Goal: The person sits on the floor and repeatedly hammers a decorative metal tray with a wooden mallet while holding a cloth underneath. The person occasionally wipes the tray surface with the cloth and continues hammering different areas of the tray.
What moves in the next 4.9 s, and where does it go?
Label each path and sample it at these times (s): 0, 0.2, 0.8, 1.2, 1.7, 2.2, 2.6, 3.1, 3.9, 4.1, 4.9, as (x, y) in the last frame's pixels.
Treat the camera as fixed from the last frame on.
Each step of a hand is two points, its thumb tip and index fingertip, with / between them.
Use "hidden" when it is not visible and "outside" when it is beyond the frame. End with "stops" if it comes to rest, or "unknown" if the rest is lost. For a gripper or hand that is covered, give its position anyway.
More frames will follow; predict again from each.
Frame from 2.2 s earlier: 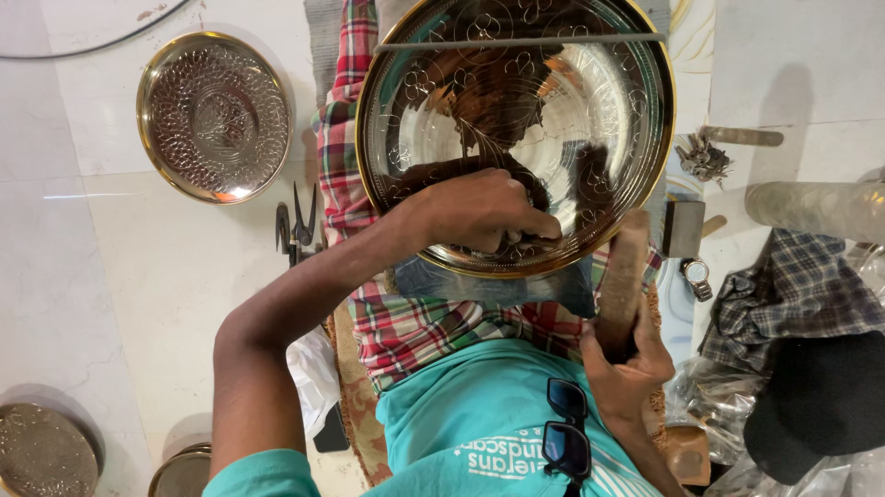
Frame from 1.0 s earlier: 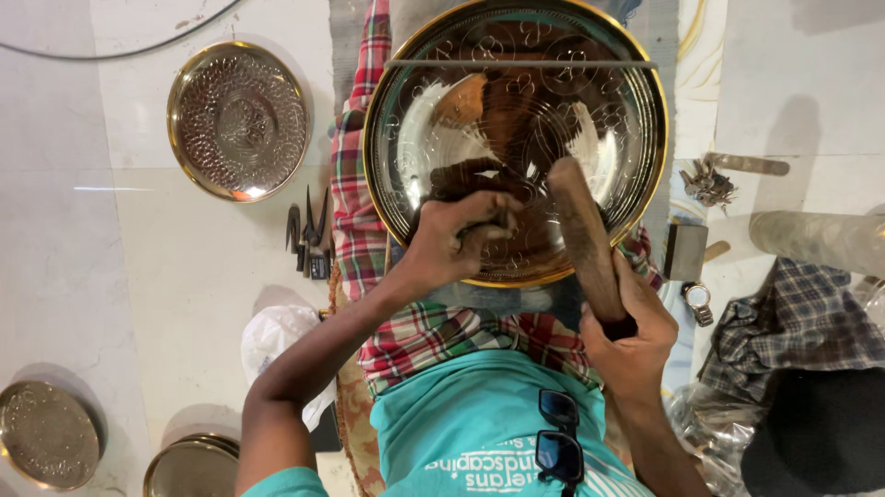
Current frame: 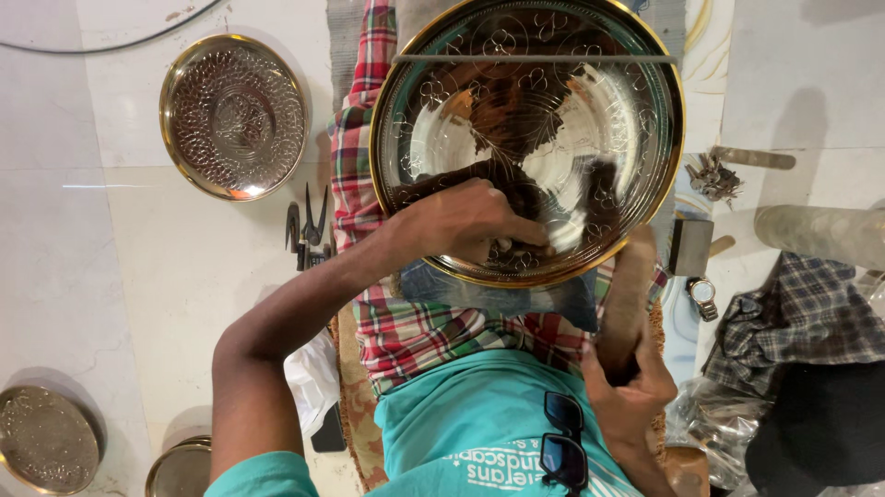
wooden mallet stick: (626, 304) (580, 298) (618, 261) (585, 179) (530, 189) (553, 203) (544, 207) (529, 199) (506, 189) (599, 175) (617, 256)
small metal engraving punch: (530, 247) (530, 245) (518, 235) (487, 231) (476, 233) (465, 253) (465, 256) (467, 251) (459, 237) (495, 215) (530, 224)
left hand: (488, 233)/(549, 235) (490, 244)/(548, 240) (479, 242)/(531, 220) (469, 258)/(488, 211) (465, 256)/(475, 216) (467, 257)/(460, 230) (467, 252)/(466, 233) (470, 250)/(464, 227) (465, 235)/(462, 213) (480, 229)/(508, 199) (479, 225)/(535, 215)
right hand: (593, 343)/(638, 305) (577, 346)/(608, 307) (603, 305)/(627, 262) (610, 256)/(626, 181) (588, 234)/(546, 166) (557, 249)/(489, 199) (555, 249)/(478, 205) (529, 233)/(466, 200) (548, 230)/(513, 163) (565, 269)/(602, 193) (595, 304)/(643, 258)

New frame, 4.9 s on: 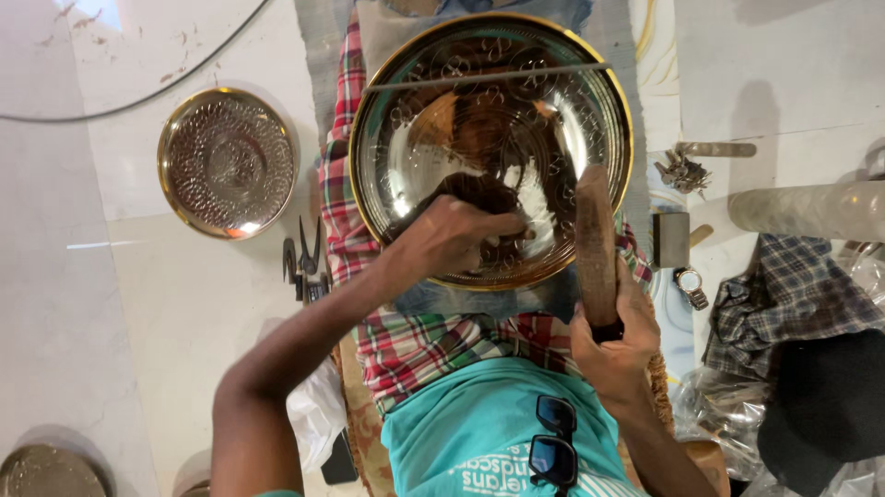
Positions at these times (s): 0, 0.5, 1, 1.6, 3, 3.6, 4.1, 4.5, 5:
wooden mallet stick: (597, 254) (577, 288) (577, 277) (538, 189) (548, 182) (600, 239) (700, 104) (703, 148) (649, 210)
small metal engraving punch: (514, 233) (524, 249) (522, 246) (475, 231) (491, 232) (475, 217) (327, 278) (326, 269) (476, 227)
left hand: (466, 239)/(519, 224) (502, 246)/(541, 243) (483, 236)/(542, 232) (464, 255)/(475, 210) (468, 254)/(494, 212) (453, 241)/(479, 207) (343, 269)/(332, 262) (342, 270)/(319, 255) (485, 245)/(482, 217)
right hand: (583, 302)/(622, 253) (561, 329)/(601, 297) (577, 323)/(599, 281) (587, 257)/(571, 202) (587, 258)/(587, 184) (595, 296)/(624, 240) (654, 154)/(695, 135) (637, 192)/(678, 163) (612, 269)/(639, 231)

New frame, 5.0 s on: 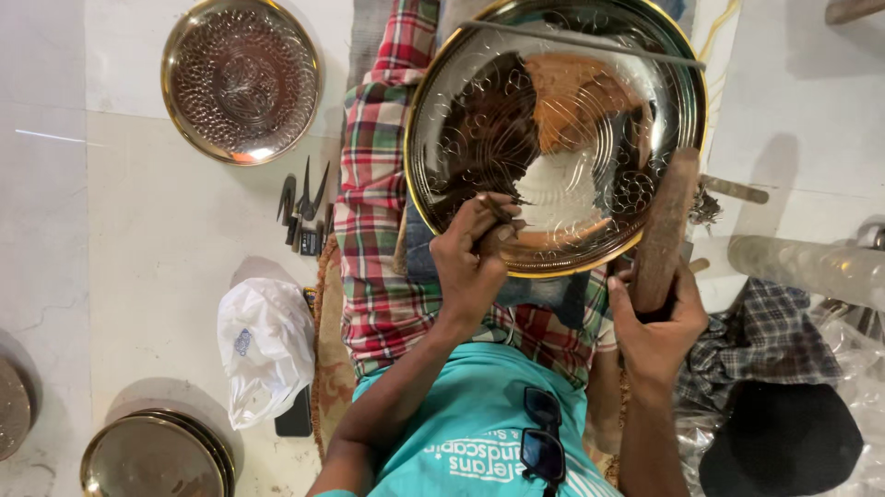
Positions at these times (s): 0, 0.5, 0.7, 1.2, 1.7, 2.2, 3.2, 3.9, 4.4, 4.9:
wooden mallet stick: (664, 232) (557, 211) (538, 202) (555, 199) (620, 287) (607, 341) (644, 264) (621, 225) (675, 280) (609, 320)
small metal engraving punch: (496, 211) (497, 225) (491, 232) (495, 230) (537, 247) (544, 259) (533, 240) (485, 248) (544, 219) (555, 244)
left hand: (501, 231)/(506, 202) (484, 235)/(493, 207) (479, 242)/(487, 210) (485, 246)/(498, 217) (501, 244)/(552, 228) (519, 245)/(557, 256) (496, 247)/(543, 222) (485, 244)/(487, 220) (508, 231)/(557, 205) (520, 230)/(576, 240)
right hand: (615, 281)/(649, 250) (592, 263)/(570, 192) (578, 246)/(546, 178) (610, 236)/(562, 187) (603, 325)/(640, 282) (575, 363)/(606, 339) (613, 311)/(639, 264) (633, 251)/(576, 204) (598, 317)/(640, 296) (562, 350)/(599, 328)

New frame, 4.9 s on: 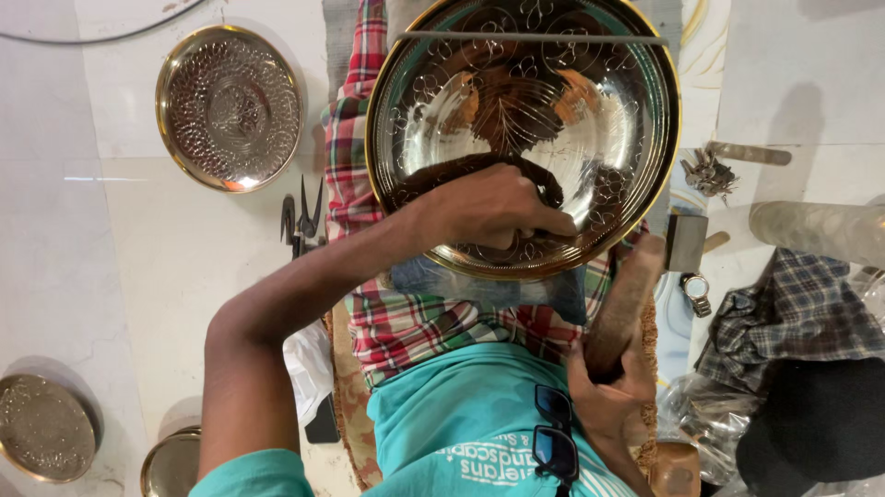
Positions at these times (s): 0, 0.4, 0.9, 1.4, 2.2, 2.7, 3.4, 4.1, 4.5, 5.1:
wooden mallet stick: (622, 306) (602, 288) (606, 231) (606, 174) (530, 191) (530, 183) (508, 163) (561, 227) (592, 288) (609, 284)
small metal engraving punch: (556, 235) (553, 235) (535, 221) (518, 219) (481, 231) (479, 232) (483, 228) (510, 243) (526, 251) (531, 238)
left hand: (519, 223)/(577, 228) (518, 224)/(572, 227) (501, 236)/(545, 207) (491, 244)/(517, 202) (470, 239)/(478, 224) (472, 243)/(478, 226) (478, 249)/(486, 224) (493, 249)/(534, 226) (499, 254)/(547, 248) (485, 241)/(548, 232)
right hand: (575, 342)/(612, 316) (588, 329)/(625, 294) (617, 288)/(632, 243) (610, 250)/(610, 170) (588, 256)/(557, 177) (582, 225)/(520, 173) (578, 227)/(519, 158) (599, 288)/(620, 220) (588, 340)/(623, 295) (584, 337)/(627, 289)

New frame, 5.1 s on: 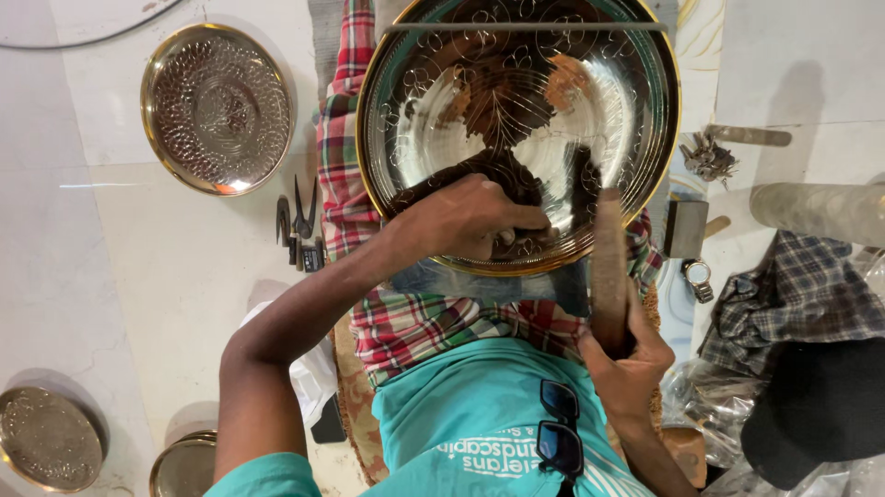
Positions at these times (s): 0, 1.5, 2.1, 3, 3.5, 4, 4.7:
wooden mallet stick: (610, 273) (568, 196) (579, 182) (542, 197) (560, 212) (567, 183) (633, 255)
small metal engraving punch: (530, 231) (470, 242) (469, 248) (480, 242) (495, 234) (510, 226) (537, 239)
left hand: (483, 235)/(547, 224) (472, 258)/(466, 223) (477, 260)/(468, 233) (478, 244)/(479, 219) (489, 251)/(492, 222) (491, 256)/(513, 215) (520, 251)/(557, 228)
right hand: (586, 327)/(628, 278) (606, 227)/(533, 175) (578, 229)/(497, 170) (566, 233)/(492, 179) (588, 233)/(515, 176) (612, 259)/(598, 184) (607, 313)/(632, 263)

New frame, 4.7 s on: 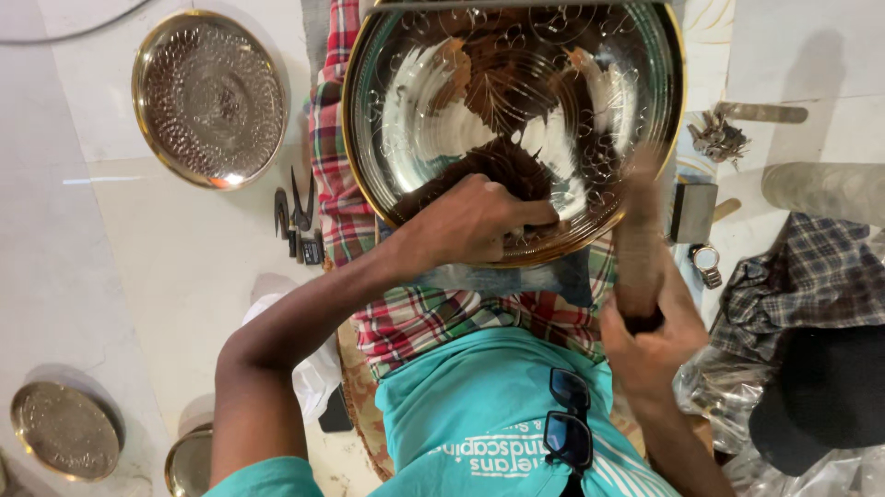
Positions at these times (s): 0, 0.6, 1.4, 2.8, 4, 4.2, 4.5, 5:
wooden mallet stick: (639, 242) (621, 273) (600, 270) (619, 264) (604, 218) (629, 213) (585, 234) (590, 273)
small metal engraving punch: (539, 226) (541, 220) (536, 220) (543, 233) (522, 210) (526, 215) (516, 224) (517, 214)
left hand: (522, 239)/(560, 215) (495, 213)/(552, 208) (494, 211)/(559, 210) (506, 213)/(566, 220) (499, 225)/(532, 196) (488, 226)/(534, 199) (490, 224)/(540, 207) (504, 215)/(546, 212)
right hand: (612, 302)/(638, 251) (589, 318)/(636, 277) (608, 321)/(637, 284) (591, 313)/(634, 267) (582, 282)/(627, 225) (597, 277)/(643, 222) (621, 284)/(644, 244) (580, 327)/(615, 279)

